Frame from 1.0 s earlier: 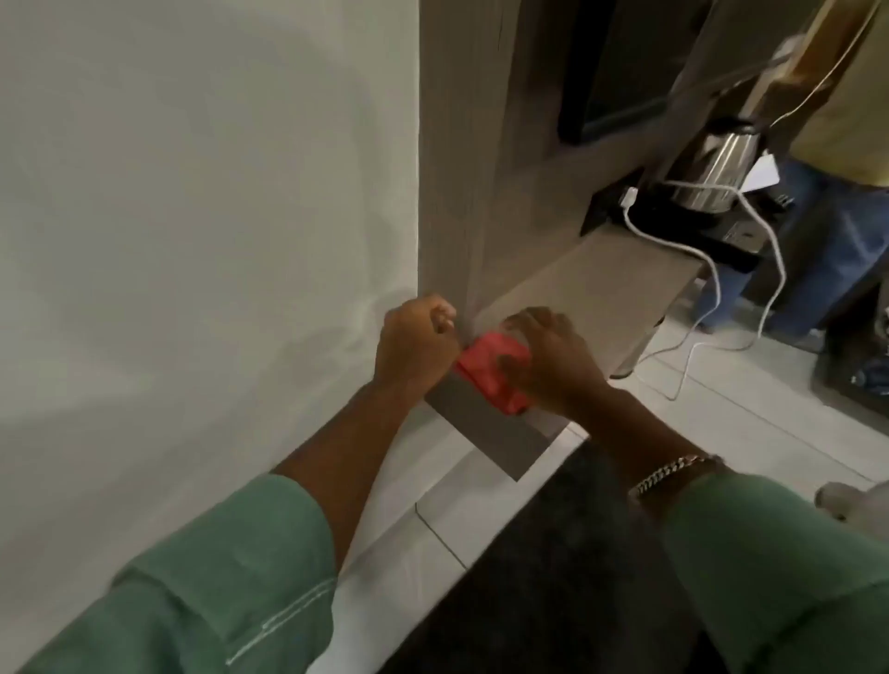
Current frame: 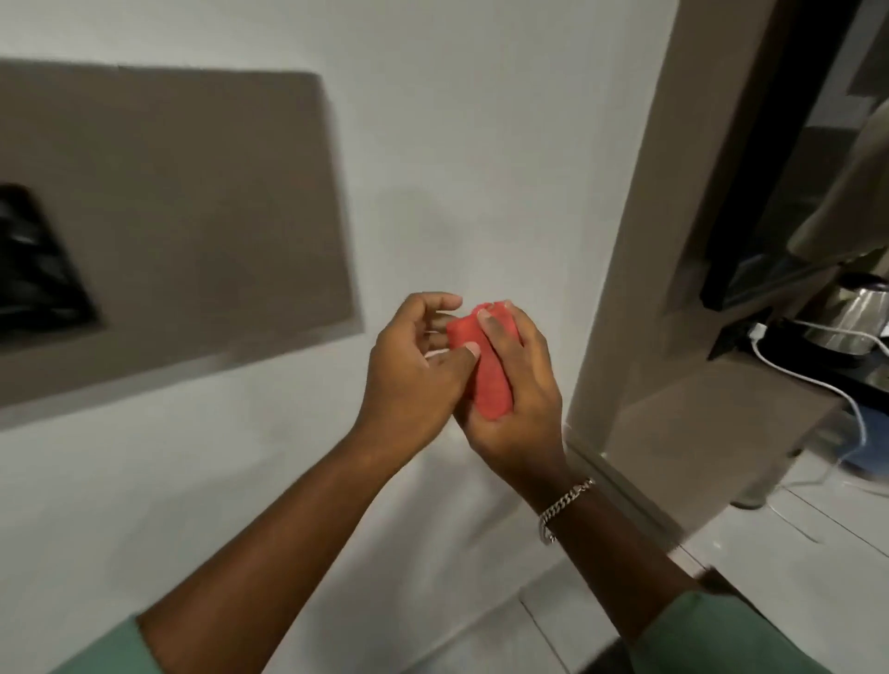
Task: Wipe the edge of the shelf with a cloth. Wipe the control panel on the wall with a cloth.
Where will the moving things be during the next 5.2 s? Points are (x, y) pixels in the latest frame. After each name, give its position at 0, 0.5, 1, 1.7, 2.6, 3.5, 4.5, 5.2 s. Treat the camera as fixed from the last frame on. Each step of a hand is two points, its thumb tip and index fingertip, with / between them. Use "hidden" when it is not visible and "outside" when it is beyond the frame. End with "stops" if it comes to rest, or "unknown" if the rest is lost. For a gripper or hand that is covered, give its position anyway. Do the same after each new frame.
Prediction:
red cloth: (485, 357) outside outside (23, 268) (61, 306) outside outside (251, 381)
left hand: (473, 343)/(468, 304) outside outside outside outside outside outside (207, 363)/(193, 355)
right hand: (458, 386)/(488, 316) outside outside outside/(24, 208) (33, 289)/(113, 246) outside outside (247, 410)/(331, 340)

